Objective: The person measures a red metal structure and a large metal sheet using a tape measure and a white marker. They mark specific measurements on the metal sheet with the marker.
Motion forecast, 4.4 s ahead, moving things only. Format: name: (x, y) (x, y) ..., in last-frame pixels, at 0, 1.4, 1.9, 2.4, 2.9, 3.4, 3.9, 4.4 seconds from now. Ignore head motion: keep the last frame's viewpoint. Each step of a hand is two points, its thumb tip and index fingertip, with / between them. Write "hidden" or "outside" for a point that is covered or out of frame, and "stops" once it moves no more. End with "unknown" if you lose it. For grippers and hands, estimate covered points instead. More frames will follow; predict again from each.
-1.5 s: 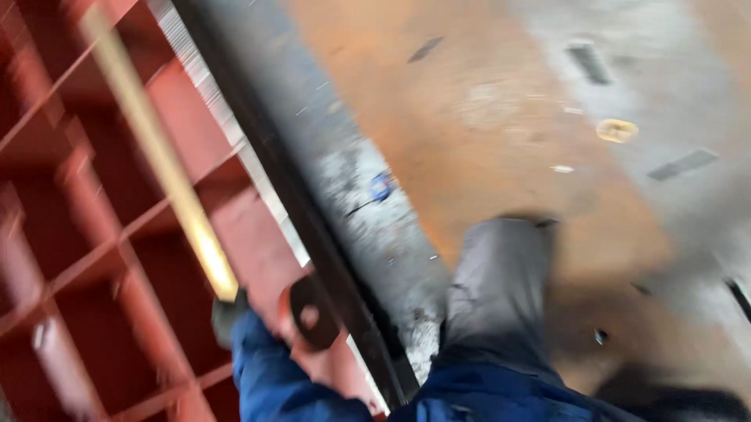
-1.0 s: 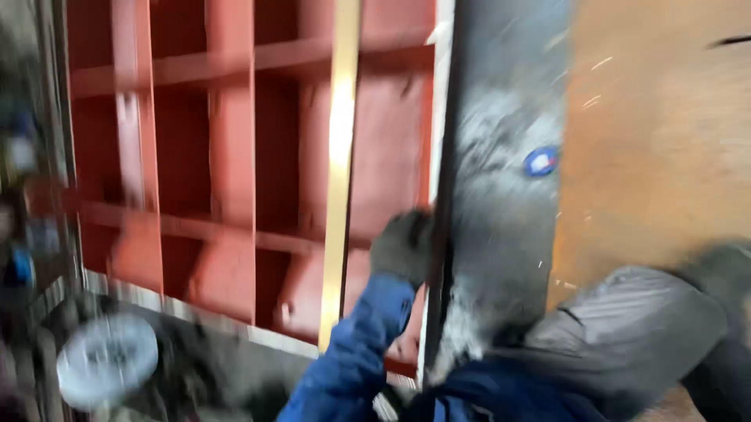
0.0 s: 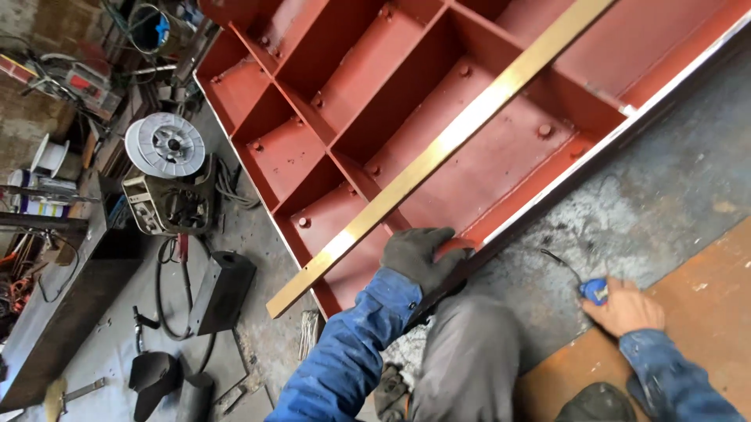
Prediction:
blue tape measure: (595, 290) (506, 220) (455, 231) (474, 153) (488, 113) (482, 78) (479, 72) (479, 67)
white chalk marker: hidden (540, 182) (420, 90) hidden hidden hidden hidden outside
left hand: (463, 254)/(451, 233) (421, 245)/(412, 202) (418, 195)/(429, 190) (482, 105)/(462, 117) (451, 69)/(462, 72) (447, 54)/(454, 54) (443, 52)/(451, 49) (439, 42)/(447, 43)
right hand: (584, 304)/(605, 276) (520, 197)/(525, 197) (411, 99)/(420, 97) unknown

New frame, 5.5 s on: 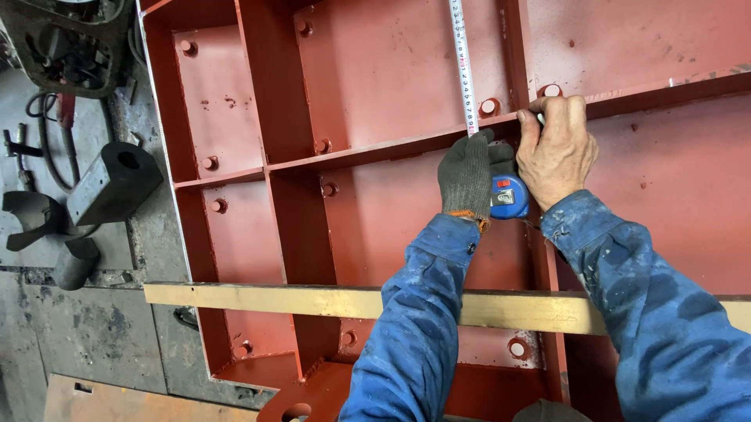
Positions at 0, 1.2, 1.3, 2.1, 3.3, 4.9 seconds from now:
blue tape measure: (507, 196) (505, 196) (506, 195) (506, 196) (506, 200) (432, 222)
left hand: (478, 138)/(491, 138) (480, 137)/(490, 133) (480, 137)/(491, 135) (480, 137)/(489, 135) (480, 141)/(490, 137) (414, 154)/(428, 149)

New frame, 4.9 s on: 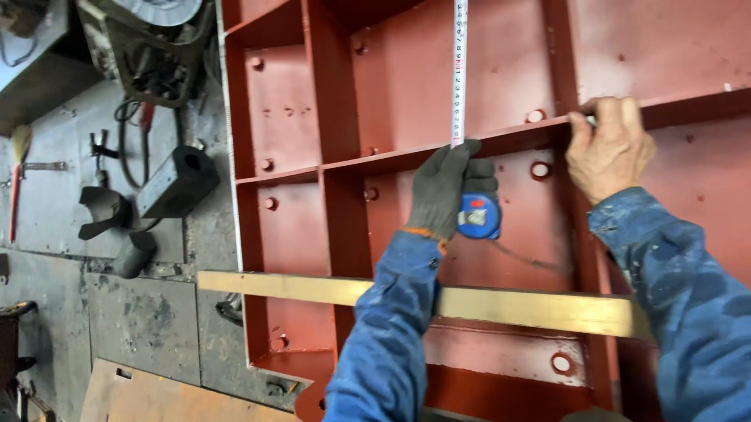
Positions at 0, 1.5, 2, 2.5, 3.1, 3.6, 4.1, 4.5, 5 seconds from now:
blue tape measure: (476, 216) outside outside outside outside outside outside outside outside
white chalk marker: (590, 120) hidden outside outside outside outside outside outside outside
left hand: (463, 150)/(476, 147) outside outside unknown

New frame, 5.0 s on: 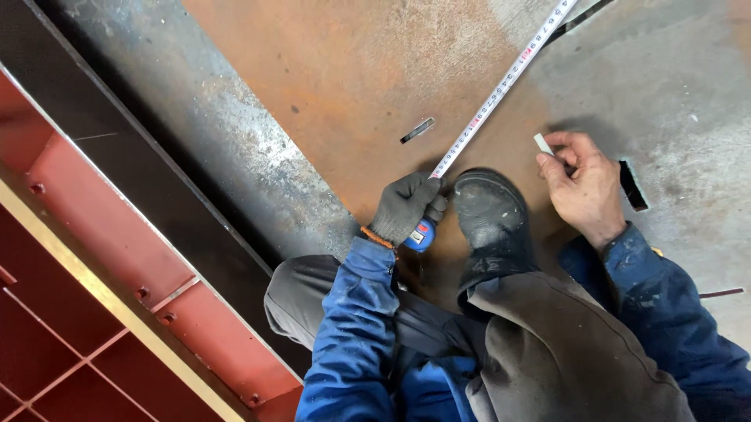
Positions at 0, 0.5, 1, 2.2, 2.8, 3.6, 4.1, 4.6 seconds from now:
white chalk marker: (543, 144) (555, 130) (572, 104) (590, 52) (502, 150) (470, 192) stops
right hand: (543, 157)/(548, 143) (558, 144)/(563, 128) (575, 116)/(581, 100) (602, 71)/outside (515, 165)/(508, 109) (484, 201)/(465, 151) stops

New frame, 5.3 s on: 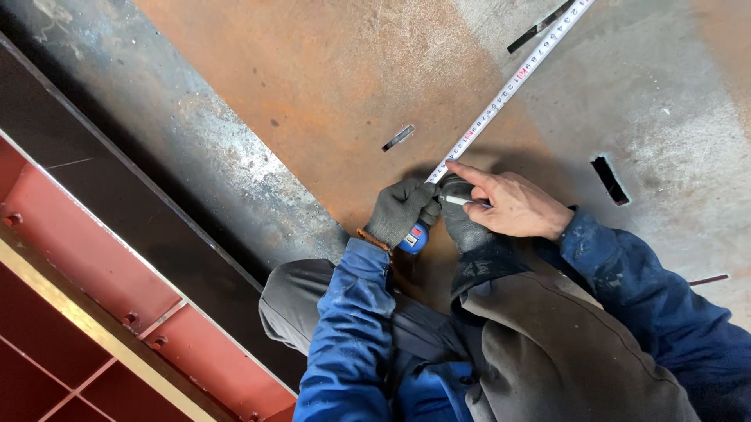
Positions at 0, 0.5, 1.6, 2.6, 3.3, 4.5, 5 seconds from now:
white chalk marker: (458, 200) (510, 140) (517, 130) (540, 106) (560, 94) (566, 86) (538, 118)
left hand: (430, 188)/(436, 193) (428, 185)/(435, 192) (413, 175)/(421, 182) stops
right hand: (472, 208)/(450, 162) (516, 155)/(512, 136) (518, 145)/(516, 129) (548, 124)/(542, 109) (563, 106)/(561, 90) (582, 96)/(573, 83) (555, 124)/(547, 111)

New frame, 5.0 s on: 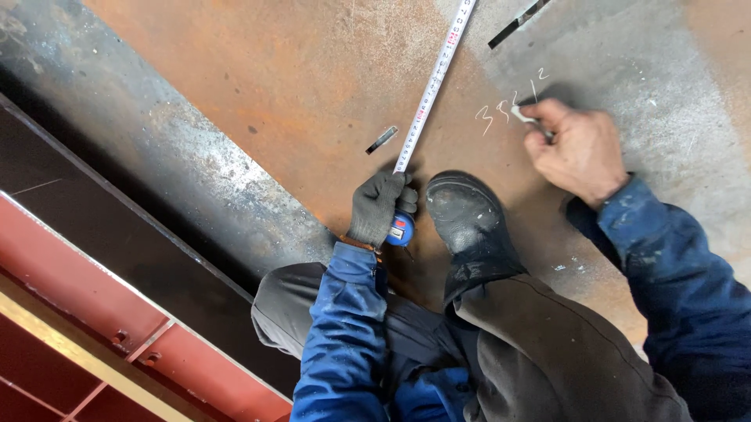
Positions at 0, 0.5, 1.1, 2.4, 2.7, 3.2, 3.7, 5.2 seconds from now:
white chalk marker: (522, 115) (544, 106) (547, 116) (514, 139) (515, 133) (555, 103) (565, 117) (492, 190)
right hand: (540, 121)/(531, 107) (552, 123)/(547, 109) (558, 127)/(554, 114) (521, 155)/(516, 140) (526, 146)/(518, 128) (572, 112)/(565, 99) (576, 128)/(571, 115) (489, 205)/(490, 214)

